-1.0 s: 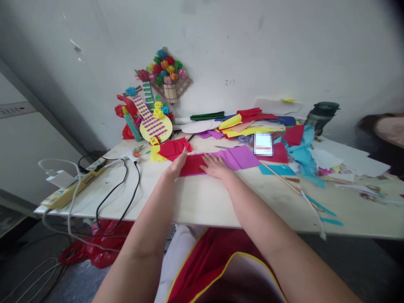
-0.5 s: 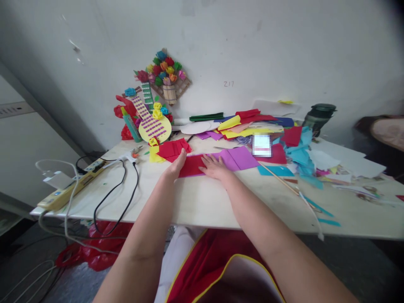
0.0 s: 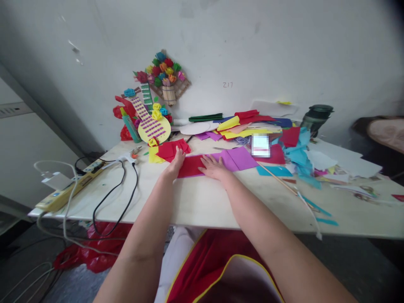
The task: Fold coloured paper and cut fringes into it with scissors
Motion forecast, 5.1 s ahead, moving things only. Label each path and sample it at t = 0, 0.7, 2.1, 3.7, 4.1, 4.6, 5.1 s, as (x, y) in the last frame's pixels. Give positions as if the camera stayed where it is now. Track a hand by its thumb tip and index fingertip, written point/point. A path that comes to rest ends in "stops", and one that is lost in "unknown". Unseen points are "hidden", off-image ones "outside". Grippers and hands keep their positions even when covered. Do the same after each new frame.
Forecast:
left hand: (188, 159)/(192, 149) (180, 150)/(185, 145) (192, 158)/(193, 160) unknown

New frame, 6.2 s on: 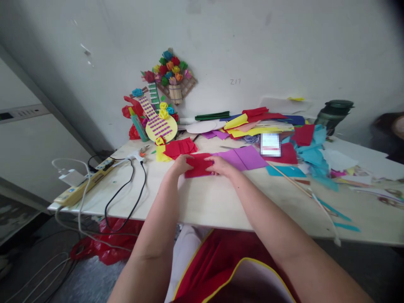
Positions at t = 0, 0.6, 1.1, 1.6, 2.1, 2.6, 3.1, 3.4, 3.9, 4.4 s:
left hand: (194, 169)/(194, 160) (204, 162)/(206, 156) (207, 166)/(209, 160) (210, 165)/(206, 157) (211, 165)/(206, 157) (210, 165)/(208, 157) (211, 165)/(207, 158) (213, 167)/(208, 158) (199, 160)/(200, 151) unknown
right hand: (206, 171)/(204, 160) (207, 170)/(202, 162) (209, 169)/(203, 164) (212, 167)/(208, 156) (213, 164)/(208, 156) (212, 156)/(211, 153) (211, 155)/(210, 149) (216, 153)/(212, 149) (208, 158)/(202, 154) (208, 162)/(202, 157)

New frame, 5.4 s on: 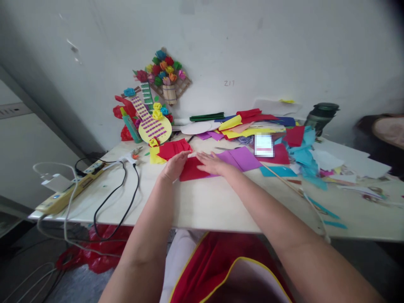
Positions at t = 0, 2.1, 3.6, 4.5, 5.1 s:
red crepe paper sheet: (193, 170) (194, 167) (198, 166) stops
left hand: (181, 153)/(188, 150) (197, 163)/(189, 162) (196, 159)/(194, 161) (197, 163)/(194, 161) (196, 163)/(193, 161)

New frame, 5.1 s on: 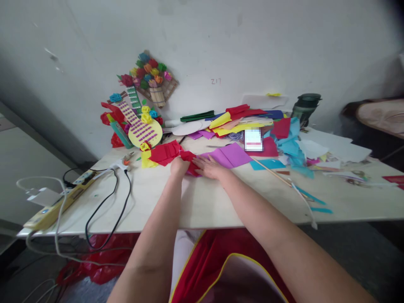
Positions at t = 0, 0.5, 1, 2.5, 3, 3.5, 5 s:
red crepe paper sheet: (191, 164) (194, 165) (193, 163) (191, 156) (186, 151) stops
purple crepe paper strip: (227, 157) (227, 157) (226, 157) (212, 156) (204, 145) (205, 149) (203, 148)
black-handled scissors: (214, 146) (214, 146) (214, 146) hidden hidden (226, 147) (203, 157)
left hand: (188, 164)/(185, 162) (194, 164)/(191, 164) (194, 163)/(190, 162) (194, 156)/(191, 158) (189, 151)/(186, 155) (188, 151)/(186, 154) (187, 148)/(184, 151)
right hand: (195, 170)/(192, 161) (194, 172)/(193, 160) (199, 163)/(201, 152) (227, 149)/(226, 146) (212, 131)/(214, 132) (227, 149)/(228, 145) (196, 149)/(201, 155)

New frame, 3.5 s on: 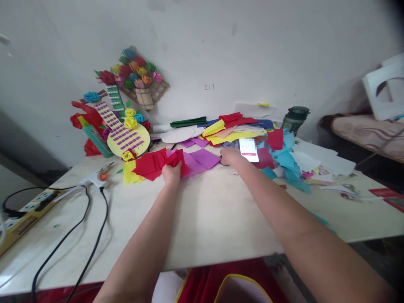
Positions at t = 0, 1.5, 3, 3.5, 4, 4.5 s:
red crepe paper sheet: (177, 162) (176, 161) (170, 160) stops
black-handled scissors: (222, 158) (199, 173) (197, 175) stops
left hand: (181, 162)/(178, 166) (180, 159)/(176, 162) (176, 158)/(172, 162) stops
right hand: (223, 160)/(223, 155) (191, 163)/(195, 168) (193, 168)/(194, 180) stops

